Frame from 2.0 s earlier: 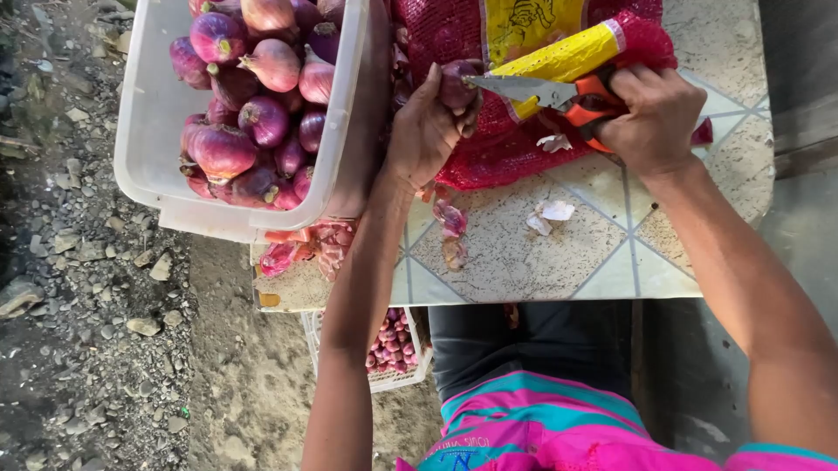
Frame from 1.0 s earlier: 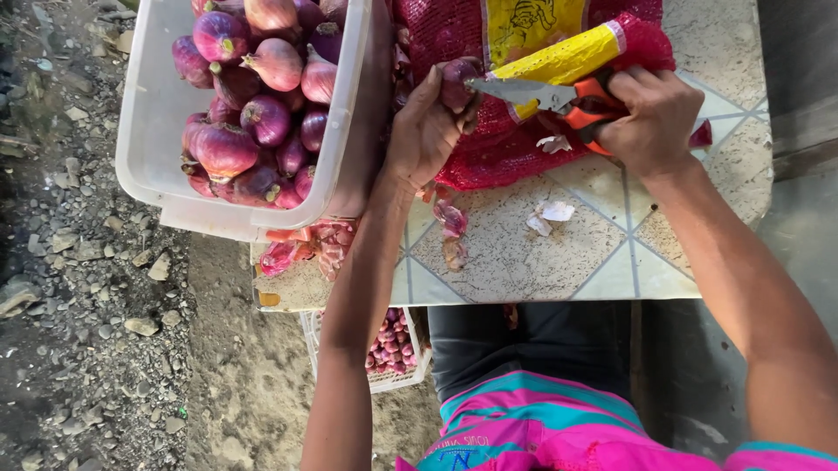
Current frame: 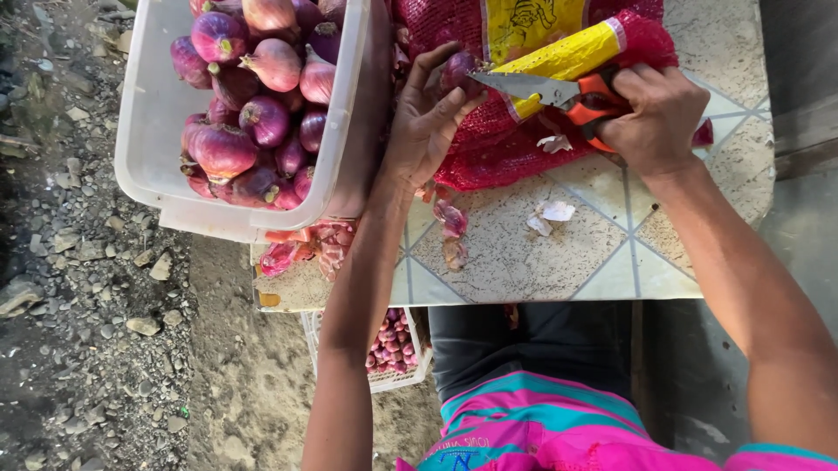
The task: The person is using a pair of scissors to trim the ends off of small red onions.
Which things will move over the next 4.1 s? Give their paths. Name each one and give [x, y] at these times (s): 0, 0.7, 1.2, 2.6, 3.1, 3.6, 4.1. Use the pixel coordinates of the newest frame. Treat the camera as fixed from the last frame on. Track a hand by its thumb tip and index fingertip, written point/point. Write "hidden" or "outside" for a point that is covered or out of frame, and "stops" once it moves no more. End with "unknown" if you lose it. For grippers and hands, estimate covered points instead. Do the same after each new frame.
orange-handled scissors: [562, 94] [572, 84] [573, 76] [575, 67] [572, 71] [562, 84] [556, 92]
purple-red onion: [461, 75] [440, 96] [288, 152] stops
small pinkish onion: hidden hidden hidden hidden hidden [483, 58] [488, 76]
red mesh sack with yellow label: [524, 71] [524, 71] [524, 71] [516, 42] [516, 58] [516, 34] [516, 34]
left hand: [462, 94]/[456, 51] [460, 107]/[425, 73] [298, 128]/[228, 92] [441, 90]/[497, 69] [461, 76]/[489, 58] [486, 85]/[479, 36] [492, 100]/[483, 56]
right hand: [587, 84]/[608, 97] [598, 91]/[624, 86] [608, 81]/[619, 78] [589, 81]/[611, 67] [587, 82]/[619, 85] [554, 114]/[598, 78] [577, 90]/[596, 89]

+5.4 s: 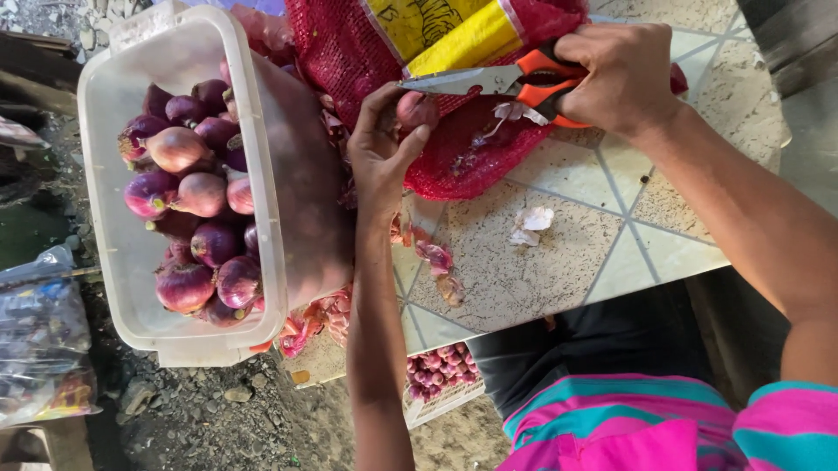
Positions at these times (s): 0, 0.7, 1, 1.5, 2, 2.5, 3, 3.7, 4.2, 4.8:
small pinkish onion: [416, 113] [391, 102] [393, 108] [409, 112] stops
left hand: [429, 129]/[402, 88] [388, 118]/[371, 86] [404, 117]/[384, 80] [425, 126]/[393, 93] [423, 126]/[393, 95] [423, 123]/[393, 95] [430, 127]/[401, 96] [432, 128]/[404, 94] [431, 126]/[403, 96] [427, 130]/[408, 81]
right hand: [559, 64]/[573, 81] [537, 69]/[564, 72] [541, 69]/[557, 72] [534, 73]/[551, 74] [517, 81]/[551, 70] [514, 73]/[552, 72] [530, 63]/[550, 68] [545, 67]/[564, 78] [527, 64]/[553, 69] [522, 82]/[542, 62]

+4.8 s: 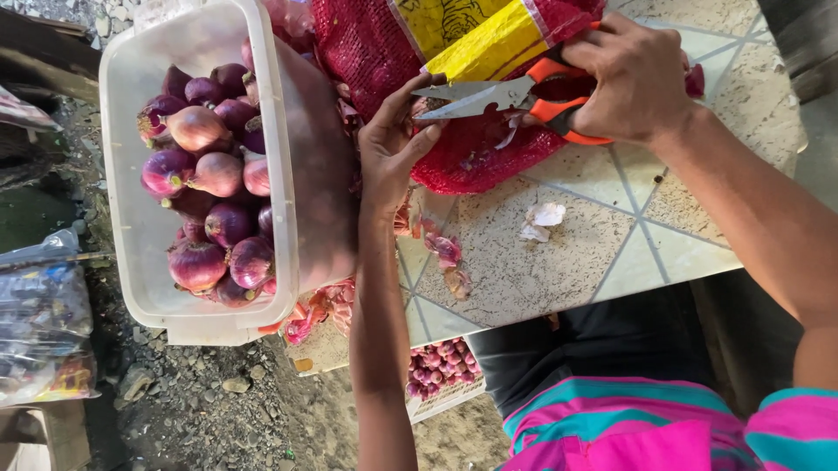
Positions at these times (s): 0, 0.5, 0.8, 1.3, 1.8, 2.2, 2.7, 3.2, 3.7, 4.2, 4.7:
small pinkish onion: [427, 110] [431, 111] [428, 108] [421, 110] [423, 113] [424, 111] [419, 113] [418, 114] [415, 108] [412, 110] [406, 108]
left hand: [440, 127]/[424, 78] [442, 129]/[428, 82] [443, 124]/[422, 74] [456, 124]/[421, 82] [458, 127]/[421, 85] [458, 123]/[421, 84] [453, 123]/[416, 83] [453, 124]/[415, 87] [447, 121]/[412, 81] [440, 124]/[413, 88] [431, 123]/[403, 93]
right hand: [536, 83]/[558, 64] [541, 72]/[576, 79] [546, 63]/[568, 70] [537, 67]/[565, 71] [550, 61]/[585, 86] [557, 58]/[578, 66] [540, 66]/[568, 73] [539, 65]/[579, 82] [565, 54]/[593, 79] [545, 74]/[566, 74] [537, 71]/[568, 80]

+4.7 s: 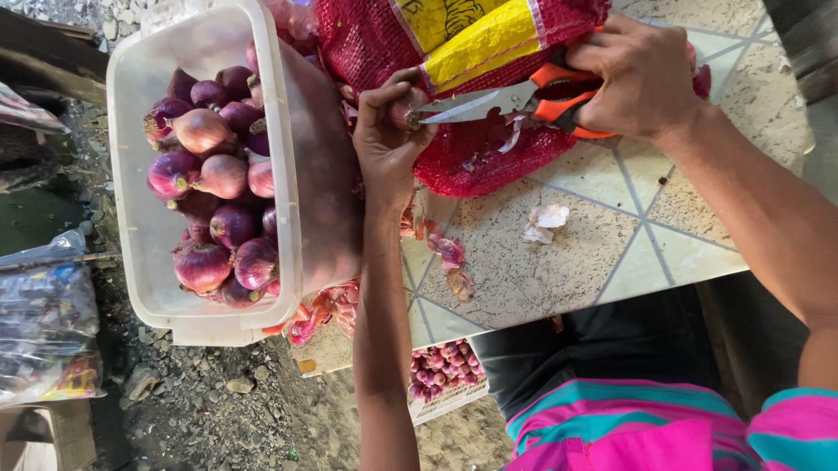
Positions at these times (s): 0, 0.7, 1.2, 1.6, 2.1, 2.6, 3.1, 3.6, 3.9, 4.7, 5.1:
orange-handled scissors: [522, 97] [523, 95] [524, 93] [525, 91] [522, 94] [523, 93] [522, 89] [525, 86] stops
left hand: [433, 124]/[406, 93] [437, 120]/[408, 91] [438, 119]/[409, 91] [441, 118]/[412, 89] [442, 121]/[413, 89] [442, 120]/[413, 88] [443, 119]/[412, 87] [433, 111]/[400, 70] [432, 115]/[399, 80] [435, 116]/[402, 78] [435, 114]/[406, 75]
right hand: [539, 71]/[571, 80] [546, 64]/[584, 87] [546, 72]/[585, 83] [554, 69]/[566, 65] [543, 71]/[566, 72] [559, 61]/[587, 85] [560, 63]/[590, 84] [555, 57]/[583, 73] [546, 61]/[580, 72] [559, 52]/[587, 66] [558, 60]/[585, 69]

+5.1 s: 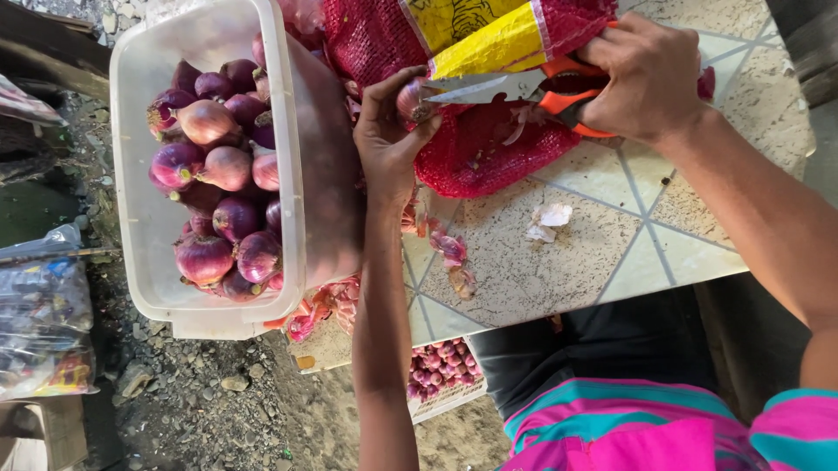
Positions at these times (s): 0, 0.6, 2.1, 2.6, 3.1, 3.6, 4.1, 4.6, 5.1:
left hand: [439, 116]/[410, 76] [445, 119]/[407, 90] [433, 112]/[406, 77] [443, 119]/[408, 94] [445, 115]/[408, 87] [445, 118]/[407, 92] [444, 114]/[410, 76] stops
right hand: [562, 64]/[588, 73] [566, 64]/[590, 74] [560, 54]/[584, 67] [568, 59]/[591, 73] [564, 59]/[581, 63] [573, 56]/[589, 71] [565, 60]/[578, 58] [579, 54]/[597, 67] [590, 62]/[596, 67]

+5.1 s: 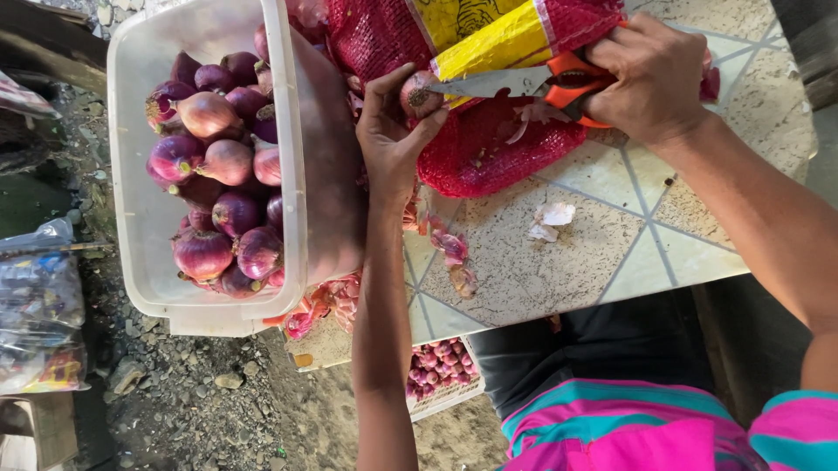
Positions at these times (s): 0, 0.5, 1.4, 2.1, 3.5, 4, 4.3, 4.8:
left hand: [444, 112]/[412, 72] [446, 110]/[415, 71] [448, 113]/[419, 68] [452, 112]/[427, 57] [451, 113]/[426, 77] stops
right hand: [588, 64]/[594, 69] [570, 59]/[594, 68] [571, 54]/[592, 66] [573, 63]/[585, 63] [565, 61]/[585, 62] [563, 62]/[581, 64] [566, 61]/[580, 67] [561, 66]/[572, 59]

